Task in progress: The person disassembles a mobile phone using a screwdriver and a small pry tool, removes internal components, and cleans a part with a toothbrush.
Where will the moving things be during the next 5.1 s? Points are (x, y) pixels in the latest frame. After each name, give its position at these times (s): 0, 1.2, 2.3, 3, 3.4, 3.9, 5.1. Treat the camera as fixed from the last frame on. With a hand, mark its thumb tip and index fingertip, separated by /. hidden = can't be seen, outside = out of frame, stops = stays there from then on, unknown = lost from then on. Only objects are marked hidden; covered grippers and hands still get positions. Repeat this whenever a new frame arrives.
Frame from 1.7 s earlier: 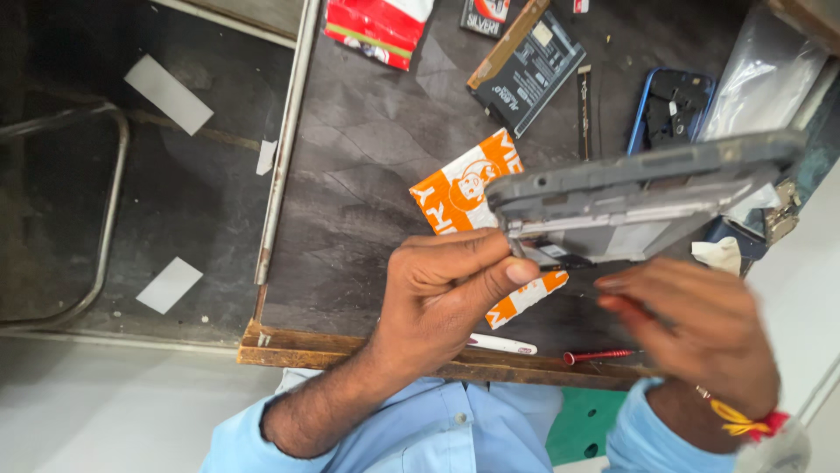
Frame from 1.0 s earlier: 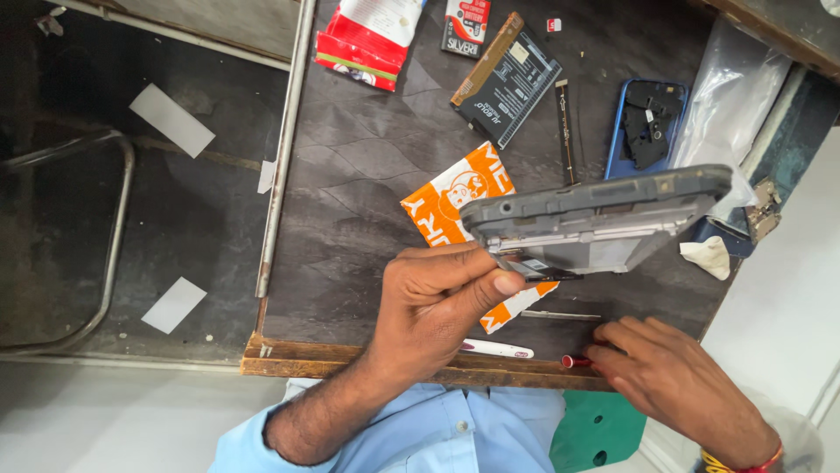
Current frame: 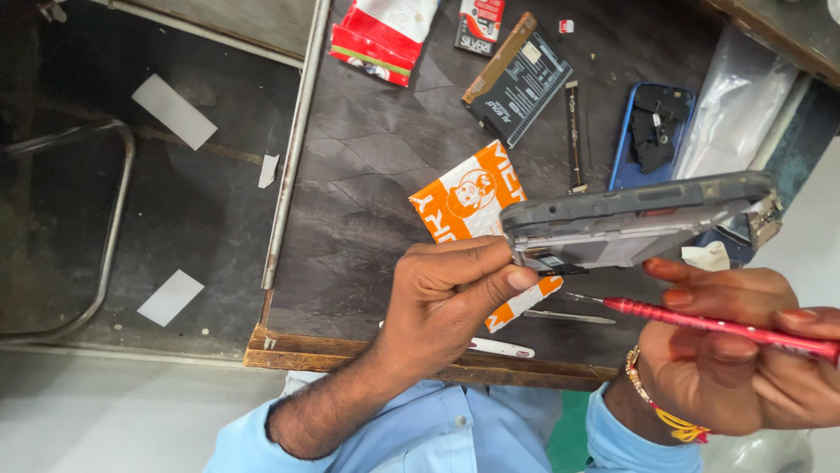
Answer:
grey phone frame with display: (633, 223) (646, 248) (636, 232) (634, 231) (625, 212) (589, 176) hidden
red precision screwdriver: (715, 326) (642, 312) (607, 294) (602, 297) (612, 262) (645, 263) outside
left hand: (535, 274)/(528, 276) (530, 281)/(543, 252) (530, 279)/(540, 246) (527, 277)/(537, 244) (518, 272)/(528, 243) (517, 261)/(517, 269) (599, 329)/(577, 330)
right hand: (740, 351)/(734, 294) (671, 331)/(673, 302) (644, 334)/(664, 299) (635, 310)/(690, 294) (666, 273)/(698, 262) (684, 284)/(731, 266) (737, 255)/(738, 238)

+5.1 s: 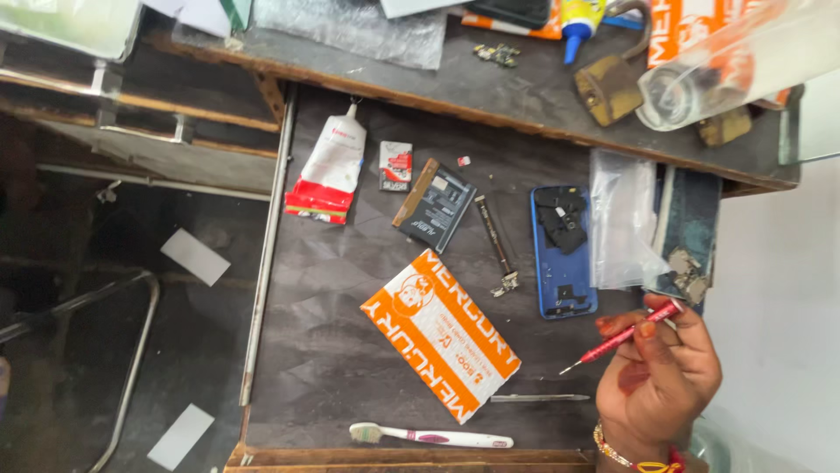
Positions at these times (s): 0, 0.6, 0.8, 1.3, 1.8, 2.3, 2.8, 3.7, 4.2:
grey phone frame with display: hidden hidden (475, 317) (532, 389) (439, 323) (471, 364) (497, 353) (467, 356) (467, 356)
red precision screwdriver: (619, 339) (631, 348) (636, 336) (618, 326) (619, 380) outside outside stops
left hand: (507, 398)/(500, 403) (511, 391)/(506, 399) (487, 386)/(484, 396) (459, 371)/(478, 343) (427, 368)/(453, 364) (454, 405)/(472, 385) (437, 408)/(437, 377) (234, 396)/(367, 298) (236, 470)/(354, 351)
right hand: (648, 324)/(650, 310) (650, 330)/(653, 309) (657, 321)/(660, 302) (633, 322)/(636, 310) (597, 356)/(588, 332) (603, 376)/(594, 346) (539, 373)/(521, 348) (542, 377)/(526, 356) outside/(349, 432)

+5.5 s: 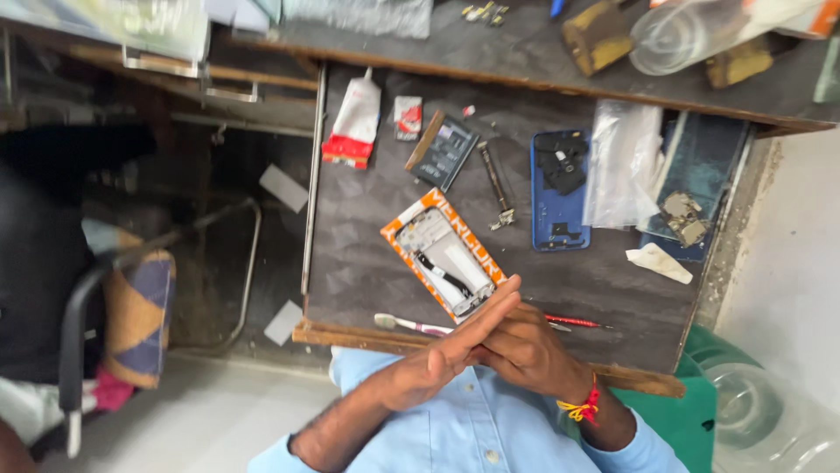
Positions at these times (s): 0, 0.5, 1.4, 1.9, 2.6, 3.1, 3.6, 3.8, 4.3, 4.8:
black plastic motherboard cover: (562, 169) (562, 169) (562, 169) (562, 169) (562, 169) (562, 169) (562, 169) (562, 169) (562, 169) (595, 173)
left hand: (427, 357)/(511, 293) (412, 378)/(516, 332) (477, 355)/(544, 311) (518, 356)/(537, 322) (510, 408)/(518, 365) (416, 281)/(433, 291) (379, 302)/(400, 321) (407, 276)/(396, 299) (418, 282)/(411, 302) (416, 282)/(408, 303)
right hand: (471, 361)/(469, 334) (480, 383)/(478, 367) (500, 367)/(502, 354) (518, 360)/(534, 332) (504, 352)/(482, 324) (605, 251)/(605, 245) (593, 197)/(609, 179) (571, 191)/(600, 169) (576, 198)/(612, 166) (578, 199)/(612, 179)

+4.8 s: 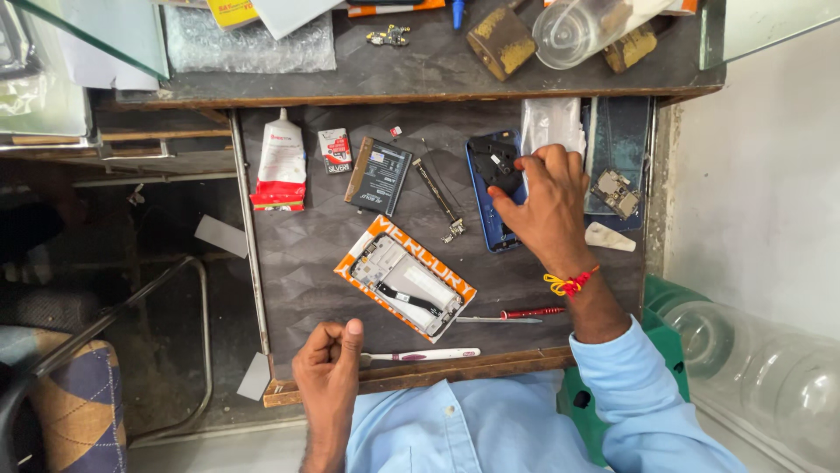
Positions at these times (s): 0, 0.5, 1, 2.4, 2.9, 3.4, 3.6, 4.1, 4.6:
black plastic motherboard cover: (499, 169) (510, 178) (501, 193) (404, 308) (408, 312) (407, 312) (408, 312) (419, 308) (413, 306)
left hand: (356, 324)/(354, 347) (356, 326)/(356, 346) (363, 327)/(363, 346) (398, 309)/(407, 281) (391, 309)/(407, 284) (393, 311)/(410, 285) (394, 310)/(411, 286) (393, 312)/(411, 290) (386, 307)/(403, 291)
right hand: (492, 194)/(517, 168) (511, 205)/(531, 174) (503, 221)/(521, 187) (418, 303)/(399, 280) (424, 302)/(398, 290) (420, 308)/(399, 291) (422, 307)/(397, 291) (450, 262)/(442, 245) (450, 293)/(435, 279)

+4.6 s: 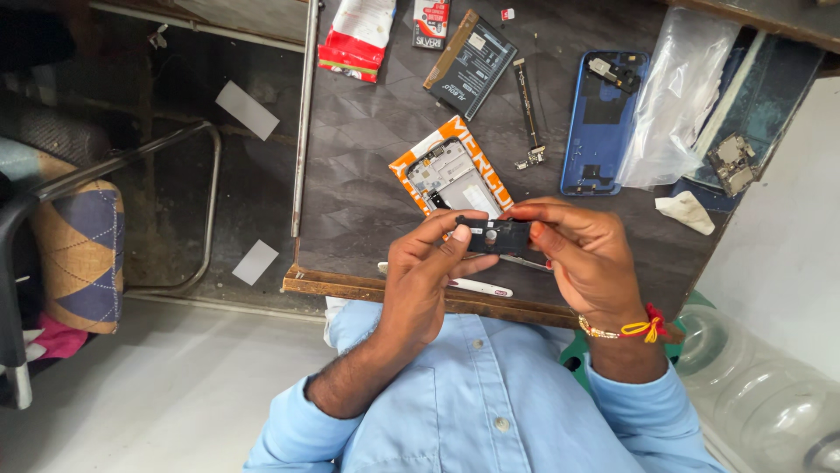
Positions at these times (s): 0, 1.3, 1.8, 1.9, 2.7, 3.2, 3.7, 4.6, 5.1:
black plastic motherboard cover: (495, 236) (495, 238) (498, 247) (499, 248) (508, 261) (513, 258) (514, 257) (511, 258) (505, 263)
left hand: (464, 230)/(485, 218) (469, 229)/(484, 218) (479, 238)/(488, 230) (486, 243)/(493, 235) (505, 289)/(496, 224) (513, 289)/(500, 221) (511, 290)/(503, 223) (508, 285)/(501, 223) (494, 287)/(489, 222)
right hand: (537, 233)/(521, 214) (516, 242)/(505, 208) (513, 264)/(515, 189) (514, 266)/(516, 189) (573, 255)/(639, 207) (518, 274)/(528, 226) (521, 269)/(532, 229) (522, 263)/(530, 231) (561, 258)/(561, 252)

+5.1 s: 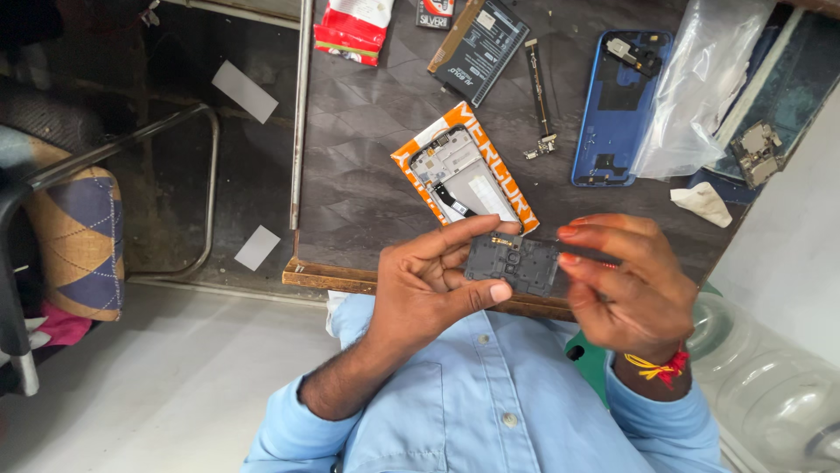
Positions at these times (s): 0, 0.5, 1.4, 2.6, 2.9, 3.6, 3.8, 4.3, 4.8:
black plastic motherboard cover: (513, 263) (526, 269) (445, 191) (456, 219) (467, 220) (474, 224) (475, 227) (484, 242) (486, 242)
white and purple toothbrush: (389, 262) (389, 262) (389, 262) (551, 307) (534, 285) (522, 306) (534, 302) (558, 294) (546, 284)
left hand: (501, 288)/(497, 219) (514, 305)/(510, 210) (400, 156)/(461, 144) (411, 168)/(479, 171) (424, 172)/(494, 172) (435, 177)/(502, 177) (438, 179)/(506, 186) (456, 183)/(522, 203) (445, 184)/(534, 200)
right hand: (572, 259)/(573, 253) (526, 288)/(536, 287) (535, 286)/(542, 276) (599, 301)/(590, 280) (585, 301)/(556, 273) (593, 313)/(566, 286) (605, 313)/(571, 282) (629, 306)/(603, 278) (617, 285)/(590, 258)

